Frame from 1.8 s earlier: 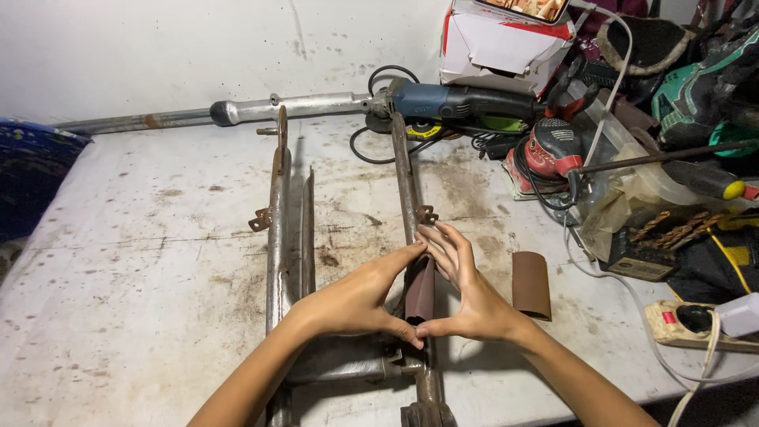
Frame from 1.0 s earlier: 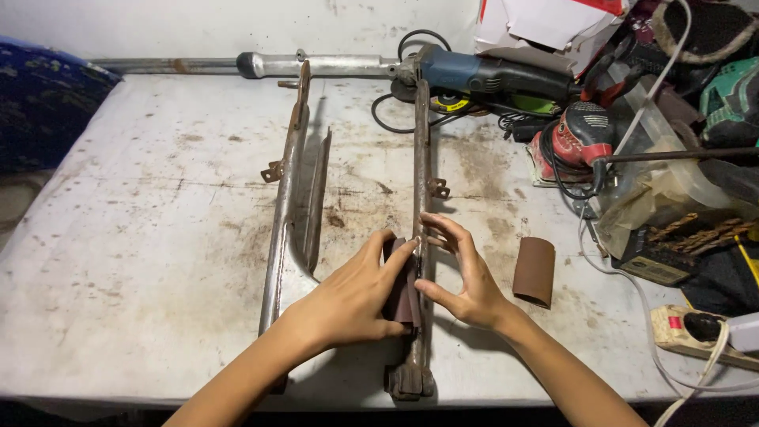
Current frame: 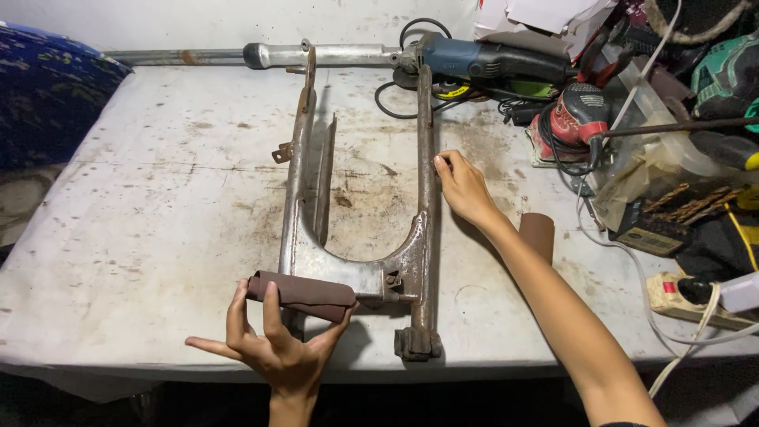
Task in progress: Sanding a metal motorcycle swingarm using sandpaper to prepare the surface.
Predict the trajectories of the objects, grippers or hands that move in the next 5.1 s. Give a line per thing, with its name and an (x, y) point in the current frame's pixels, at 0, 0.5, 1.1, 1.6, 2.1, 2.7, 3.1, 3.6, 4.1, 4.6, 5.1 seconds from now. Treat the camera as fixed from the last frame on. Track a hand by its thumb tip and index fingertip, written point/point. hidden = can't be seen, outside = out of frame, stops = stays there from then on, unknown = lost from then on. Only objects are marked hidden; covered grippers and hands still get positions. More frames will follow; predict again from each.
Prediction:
folded dark maroon sandpaper: (304, 295) (296, 297) (283, 281) (293, 266) (243, 237) (233, 223) (244, 231) (268, 247) (413, 314) (401, 292) (432, 316)
metal motorcycle swingarm: (353, 273) (353, 278) (349, 284) (348, 284) (317, 269) (312, 269) (316, 274) (329, 282) (324, 276) stops
left hand: (349, 304)/(270, 289) (345, 313)/(266, 287) (326, 307)/(251, 265) (327, 294)/(271, 240) (284, 257)/(212, 208) (253, 244)/(203, 194) (264, 252)/(215, 202) (294, 270)/(238, 213) (456, 352)/(415, 289) (435, 312)/(393, 262) (472, 361)/(442, 303)
right hand: (437, 159)/(437, 161) (449, 171)/(451, 173) (475, 206)/(482, 206) (483, 214)/(492, 215) (456, 227)/(469, 227) (459, 225)/(469, 226) (469, 232)/(479, 236) (479, 240)/(490, 237) (479, 247)/(490, 236) stops

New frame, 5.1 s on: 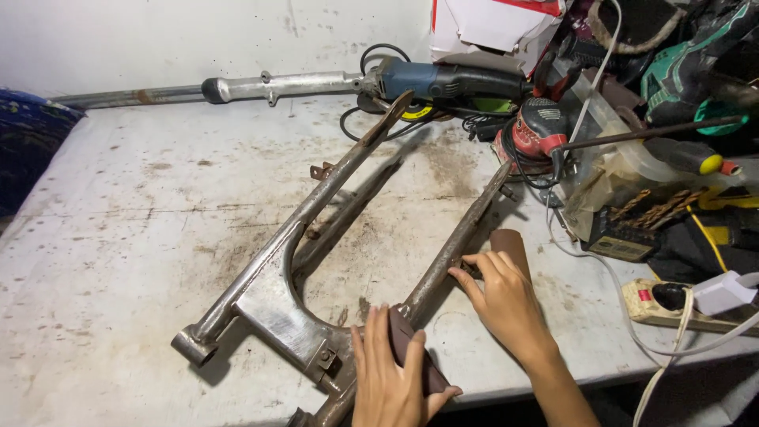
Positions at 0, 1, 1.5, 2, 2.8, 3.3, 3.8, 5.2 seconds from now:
folded dark maroon sandpaper: (412, 350) (416, 355) (382, 322) (394, 337) (422, 332) (413, 297) (422, 330) (416, 313)
left hand: (458, 394)/(419, 336) (448, 381)/(415, 330) (424, 356)/(383, 307) (388, 347)/(396, 320) (423, 334)/(431, 316) (406, 305)/(416, 284) (420, 336)/(424, 329) (441, 359)/(420, 315)
right hand: (451, 275)/(464, 263) (428, 300)/(421, 277) (432, 299)/(420, 277) (431, 299)/(421, 277) (458, 273)/(452, 257) (459, 281)/(442, 267) stops

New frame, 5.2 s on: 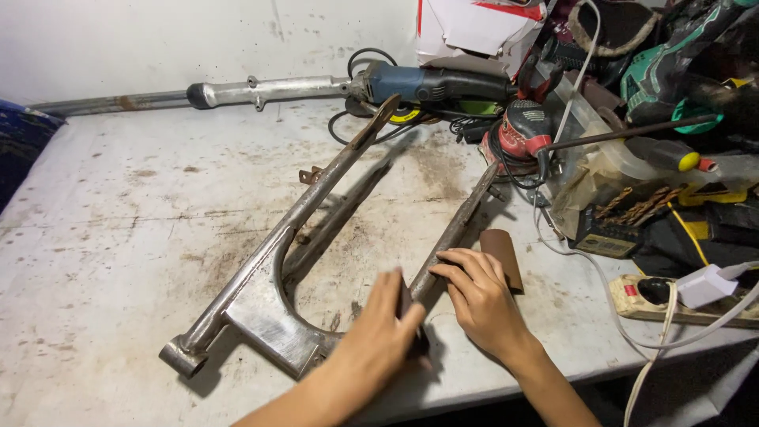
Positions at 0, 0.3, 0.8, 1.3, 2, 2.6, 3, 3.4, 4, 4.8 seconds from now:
folded dark maroon sandpaper: (408, 316) (408, 314) (404, 310) (397, 302) (402, 304) (401, 299) (412, 335) (404, 309) (402, 310) (387, 292)
left hand: (434, 360)/(412, 317) (437, 367)/(412, 318) (424, 351)/(410, 299) (427, 342)/(402, 296) (430, 353)/(404, 301) (437, 346)/(404, 296) (416, 344)/(416, 335) (395, 322)/(405, 303) (417, 345)/(403, 298) (424, 345)/(389, 292)

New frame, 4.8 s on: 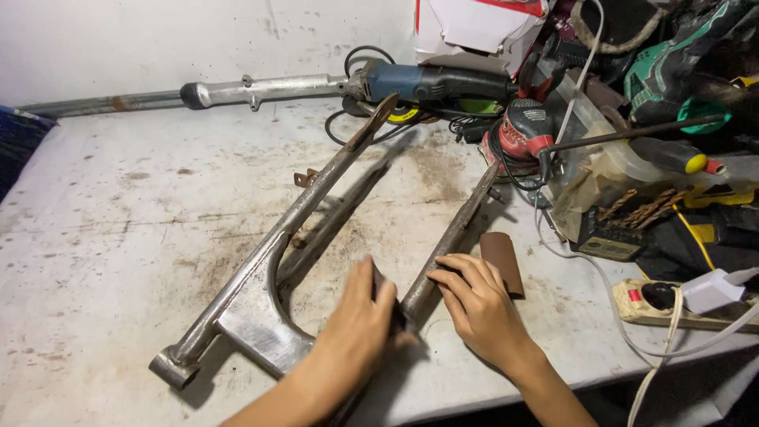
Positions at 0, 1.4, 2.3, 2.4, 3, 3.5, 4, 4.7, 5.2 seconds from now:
folded dark maroon sandpaper: (385, 299) (411, 322) (421, 336) (401, 291) (390, 296) (411, 340) (395, 293) (415, 330) (392, 296)
left hand: (424, 353)/(388, 298) (417, 343)/(409, 320) (421, 337)/(420, 330) (391, 302)/(401, 287) (369, 309)/(388, 296) (412, 343)/(412, 336) (420, 329)/(395, 293) (414, 334)/(415, 328) (417, 329)/(390, 296)

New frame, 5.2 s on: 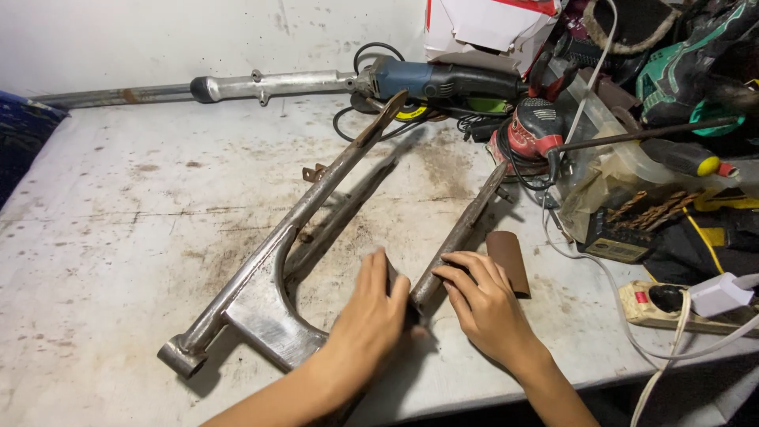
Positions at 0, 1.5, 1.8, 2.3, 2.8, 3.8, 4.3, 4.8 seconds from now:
folded dark maroon sandpaper: (398, 292) (402, 311) (411, 321) (408, 290) (418, 307) (391, 291) (425, 322) (405, 291)
left hand: (422, 325)/(397, 291) (419, 350)/(404, 303) (402, 328)/(412, 316) (401, 296)/(408, 284) (418, 315)/(420, 298) (420, 330)/(390, 290) (425, 323)/(425, 313) (437, 338)/(405, 285)

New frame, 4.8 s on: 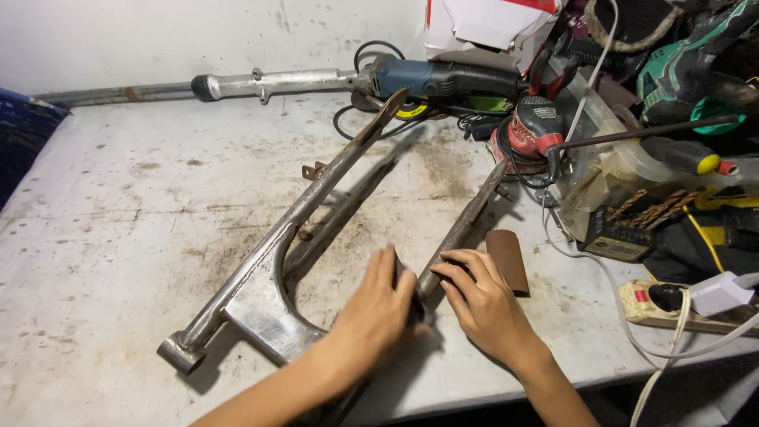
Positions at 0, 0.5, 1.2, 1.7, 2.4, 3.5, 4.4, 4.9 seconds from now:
folded dark maroon sandpaper: (404, 291) (396, 303) (416, 303) (409, 279) (403, 295) (420, 314) (427, 317) (419, 289)
left hand: (436, 337)/(404, 284) (422, 343)/(394, 297) (436, 341)/(422, 286) (437, 324)/(412, 274) (423, 342)/(403, 294) (440, 360)/(421, 312) (428, 321)/(427, 310) (404, 291)/(426, 272)

